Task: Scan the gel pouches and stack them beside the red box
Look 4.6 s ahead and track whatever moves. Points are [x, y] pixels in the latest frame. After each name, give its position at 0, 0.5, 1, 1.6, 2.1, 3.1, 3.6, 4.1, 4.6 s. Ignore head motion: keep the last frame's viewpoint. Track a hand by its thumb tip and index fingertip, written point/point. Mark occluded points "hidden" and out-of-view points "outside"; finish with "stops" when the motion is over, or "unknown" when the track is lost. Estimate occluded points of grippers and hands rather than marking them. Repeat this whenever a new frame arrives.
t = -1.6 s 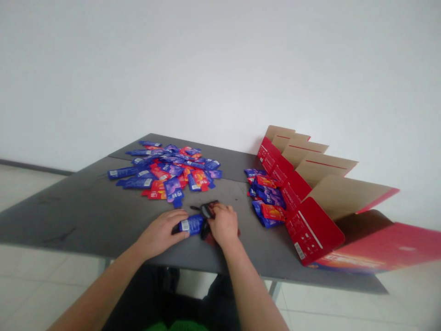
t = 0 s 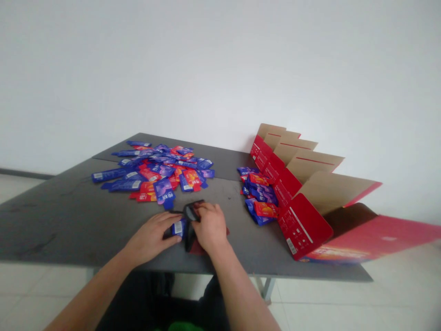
black and red handheld scanner: [194, 225] [191, 225] [196, 224] [172, 230] [221, 235] [221, 237] [221, 236] [221, 235] [176, 230]
blue gel pouch: [179, 229] [177, 228] [181, 228] [189, 224] [189, 225] [191, 220] [194, 209] [196, 212] [192, 224]
left hand: [177, 234]/[184, 219] [176, 234]/[183, 219] [177, 234]/[183, 219] [171, 232]/[182, 223] [179, 235]/[181, 217] [177, 222]/[180, 221] [189, 206]/[185, 208] [188, 220]/[192, 210] [177, 231]/[192, 217]
right hand: [196, 219]/[194, 214] [195, 216]/[194, 212] [198, 215]/[197, 210] [177, 222]/[177, 217] [226, 226]/[222, 221] [226, 230]/[222, 224] [227, 231]/[223, 223] [227, 230]/[222, 222] [181, 226]/[180, 220]

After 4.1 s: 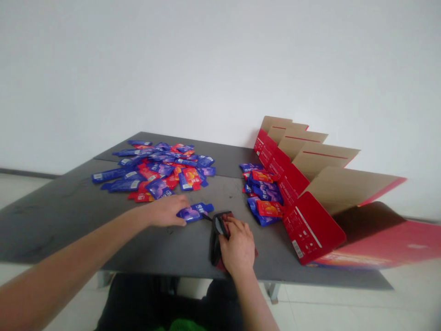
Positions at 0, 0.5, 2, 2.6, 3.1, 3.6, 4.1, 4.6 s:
black and red handheld scanner: [220, 237] [172, 233] [172, 233] [209, 219] [210, 217] [209, 219] [201, 222] [195, 218]
blue gel pouch: [194, 212] [190, 225] [189, 223] [186, 223] [188, 222] [186, 224] [183, 225] [180, 226]
left hand: [186, 222]/[191, 211] [175, 233]/[190, 218] [177, 230]/[187, 218] stops
right hand: [226, 232]/[222, 223] [178, 228]/[178, 221] [181, 225]/[182, 220] [211, 214]/[208, 212] [210, 212]/[209, 209] [206, 213]/[206, 211] [200, 214]/[201, 210] [198, 210]/[200, 208]

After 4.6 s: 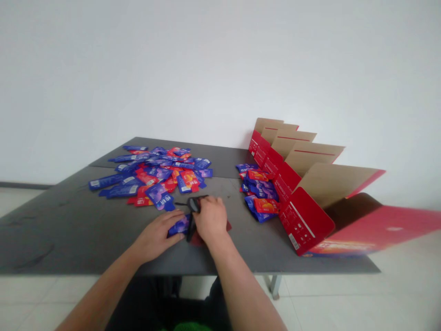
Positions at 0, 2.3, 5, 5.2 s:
black and red handheld scanner: [196, 218] [217, 232] [218, 236] [218, 237]
blue gel pouch: [181, 226] [259, 180] [265, 195] [265, 195]
blue gel pouch: [106, 182] hidden hidden [171, 206]
left hand: [180, 232]/[186, 217] [256, 181]/[251, 182] unknown
right hand: [198, 210]/[200, 208] [215, 233]/[218, 224] [222, 231]/[218, 220] [222, 230]/[218, 220]

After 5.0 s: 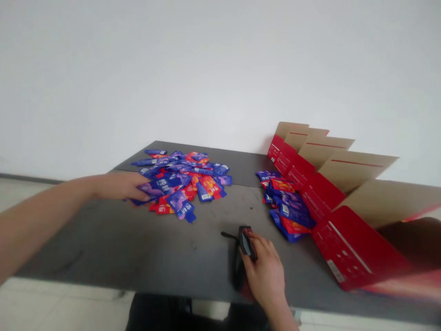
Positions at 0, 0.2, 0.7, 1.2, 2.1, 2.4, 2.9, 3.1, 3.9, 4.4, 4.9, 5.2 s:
black and red handheld scanner: [245, 257] [245, 258] [237, 248] [227, 244] [223, 262] [228, 252] [241, 240] [208, 249] [235, 238] [238, 235] [224, 239] [239, 235]
blue gel pouch: hidden [197, 219] [214, 235] [212, 242] [215, 242] [209, 244] [219, 243] [219, 241] [216, 245] [217, 243] [210, 245] [219, 241]
right hand: [249, 251]/[244, 237] [249, 251]/[244, 237] [241, 242]/[238, 233] [231, 234]/[230, 231] [228, 253]/[227, 245] [227, 242]/[226, 235] [242, 233]/[240, 230] [217, 241]/[215, 232] [233, 231]/[230, 226] [236, 229]/[233, 224] [226, 231]/[224, 225] [236, 230]/[233, 225]

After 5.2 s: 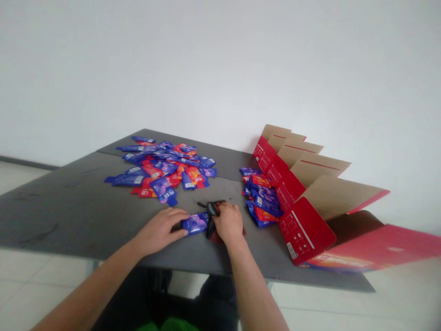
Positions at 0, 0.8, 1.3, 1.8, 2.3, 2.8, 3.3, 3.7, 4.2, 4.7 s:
black and red handheld scanner: [215, 220] [191, 229] [191, 227] [191, 229] [229, 243] stops
blue gel pouch: [196, 223] hidden hidden hidden [199, 222] [202, 222] [202, 214] [194, 212] [185, 238] [187, 238]
left hand: [186, 231]/[191, 220] [184, 231]/[190, 221] [183, 230]/[189, 223] [184, 229]/[189, 222] [182, 233]/[189, 221] [191, 244]/[197, 225] [189, 219]/[189, 221] [182, 215]/[183, 217] [181, 222]/[183, 218] [169, 246]/[178, 230]
right hand: [213, 215]/[211, 211] [197, 220]/[196, 214] [194, 218]/[193, 216] [198, 215]/[197, 214] [235, 239]/[231, 231] stops

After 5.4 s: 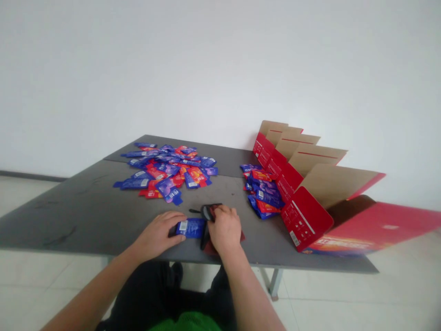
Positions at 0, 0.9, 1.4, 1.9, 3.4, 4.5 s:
black and red handheld scanner: [209, 225] [217, 224] [214, 224] [211, 222] [198, 223] [231, 228]
right hand: [210, 219]/[209, 215] [215, 220]/[214, 216] [213, 218]/[212, 213] [212, 216]/[211, 212] [204, 217]/[204, 213] [238, 224]/[235, 217]

